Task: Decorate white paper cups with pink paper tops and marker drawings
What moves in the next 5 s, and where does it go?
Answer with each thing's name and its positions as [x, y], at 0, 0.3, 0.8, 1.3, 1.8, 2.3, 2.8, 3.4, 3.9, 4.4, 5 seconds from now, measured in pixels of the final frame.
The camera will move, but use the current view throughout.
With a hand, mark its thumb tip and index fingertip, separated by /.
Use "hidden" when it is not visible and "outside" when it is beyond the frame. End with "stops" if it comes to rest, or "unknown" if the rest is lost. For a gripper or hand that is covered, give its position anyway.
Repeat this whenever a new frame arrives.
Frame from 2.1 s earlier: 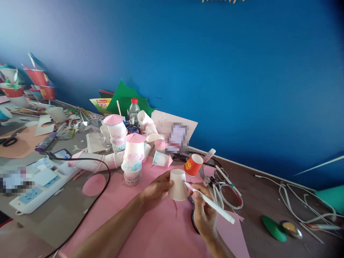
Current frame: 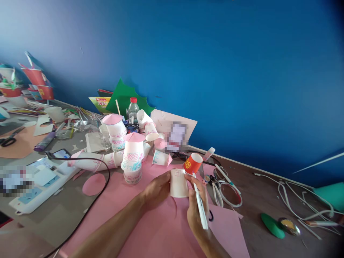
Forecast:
white marker with pink tip: [200, 206] [203, 208] [208, 200] [207, 199] [208, 198] [210, 195] [211, 199] [206, 200] [209, 198] [209, 198] [206, 202]
left hand: [173, 174]/[183, 170] [179, 193]/[184, 173] [177, 190]/[184, 173] [177, 192]/[184, 175] [177, 192]/[184, 175] [175, 192]/[184, 172] [175, 189]/[183, 172] [175, 190]/[182, 171] [176, 190]/[183, 172] [176, 190]/[184, 176] [176, 186]/[182, 169]
right hand: [193, 190]/[189, 178] [193, 192]/[189, 180] [196, 189]/[192, 186] [194, 188]/[190, 185] [196, 188]/[191, 187] [199, 184]/[195, 183] [197, 188]/[192, 188] [193, 190]/[189, 187] [196, 188]/[191, 186] [198, 187]/[192, 185] [199, 187]/[196, 177]

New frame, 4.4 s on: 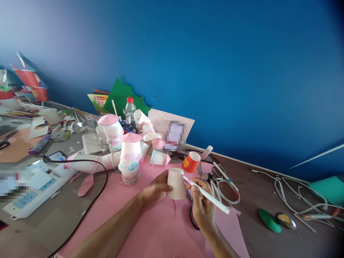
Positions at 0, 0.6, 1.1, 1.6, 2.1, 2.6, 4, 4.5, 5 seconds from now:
white marker with pink tip: [207, 196] [204, 200] [205, 206] [207, 199] [206, 199] [205, 199] [209, 197] [203, 200] [204, 197]
right hand: [195, 185]/[190, 184] [197, 186]/[193, 176] [196, 193]/[193, 179] [195, 188]/[189, 183] [193, 188]/[187, 185] [193, 188]/[186, 184] [197, 186]/[189, 184] [190, 190]/[185, 184] [192, 187]/[186, 183]

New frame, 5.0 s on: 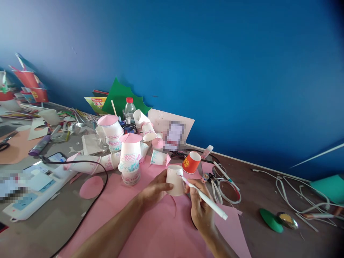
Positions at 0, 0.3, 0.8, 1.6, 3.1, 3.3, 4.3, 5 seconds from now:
white marker with pink tip: [204, 198] [211, 196] [208, 196] [202, 207] [201, 204] [203, 202] [198, 202] [200, 201]
left hand: [174, 187]/[180, 170] [174, 187]/[181, 171] [175, 188]/[182, 172] [172, 177]/[184, 175] [173, 181]/[180, 172] [172, 177]/[181, 172] [171, 176]/[179, 169] [172, 175]/[179, 167]
right hand: [193, 188]/[186, 184] [198, 185]/[190, 184] [196, 186]/[188, 183] [193, 193]/[189, 181] [189, 194]/[185, 186] stops

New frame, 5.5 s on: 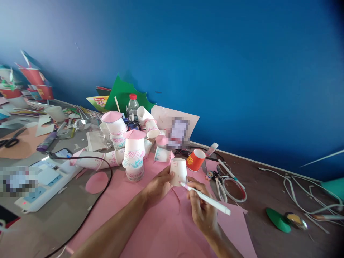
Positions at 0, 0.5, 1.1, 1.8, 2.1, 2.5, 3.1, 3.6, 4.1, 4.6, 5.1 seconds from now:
white paper cup: [178, 173] [179, 172] [179, 174] [177, 172] [177, 171] [181, 175] [180, 178] [178, 172] [186, 185] [185, 181] [184, 180]
white marker with pink tip: [205, 198] [205, 198] [211, 195] [215, 189] [226, 192] [212, 191] [203, 208] [195, 204] [209, 188] [202, 182] [202, 182]
left hand: [176, 173]/[184, 164] [176, 172]/[183, 164] [177, 174]/[185, 166] [173, 168]/[181, 168] [172, 167]/[179, 168] [175, 173]/[184, 170] [177, 181]/[185, 168] [175, 174]/[181, 165] [183, 191]/[189, 178] [181, 186]/[187, 174] [180, 183]/[187, 173]

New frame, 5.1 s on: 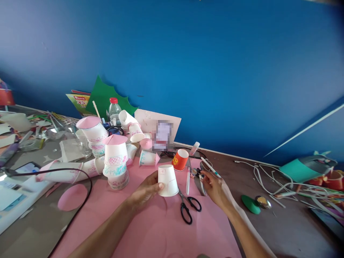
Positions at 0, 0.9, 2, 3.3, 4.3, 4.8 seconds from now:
white marker with teal band: [211, 168] [211, 168] hidden [187, 180] [210, 166] [221, 160]
left hand: [164, 184]/[171, 173] [163, 183]/[171, 171] [167, 189]/[172, 176] [180, 211]/[179, 195] [179, 221]/[182, 234] [150, 171]/[151, 173]
right hand: [204, 178]/[200, 172] [200, 181]/[195, 173] [214, 171]/[212, 171] [183, 179]/[183, 182] unknown

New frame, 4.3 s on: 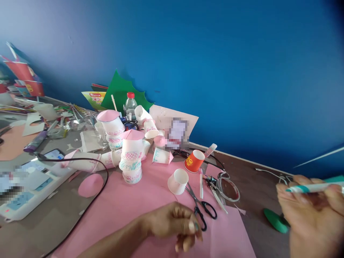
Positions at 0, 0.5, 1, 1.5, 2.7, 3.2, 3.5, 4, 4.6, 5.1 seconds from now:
white paper cup: [178, 181] [178, 181] [178, 180] [179, 181] [175, 174] stops
white marker with teal band: [236, 171] [248, 165] [213, 179] [200, 180] [205, 196] [203, 198] [206, 195] stops
left hand: [199, 227]/[200, 240] [163, 168]/[165, 171] [176, 195]/[176, 171] [175, 191]/[177, 174] [176, 188]/[175, 169] stops

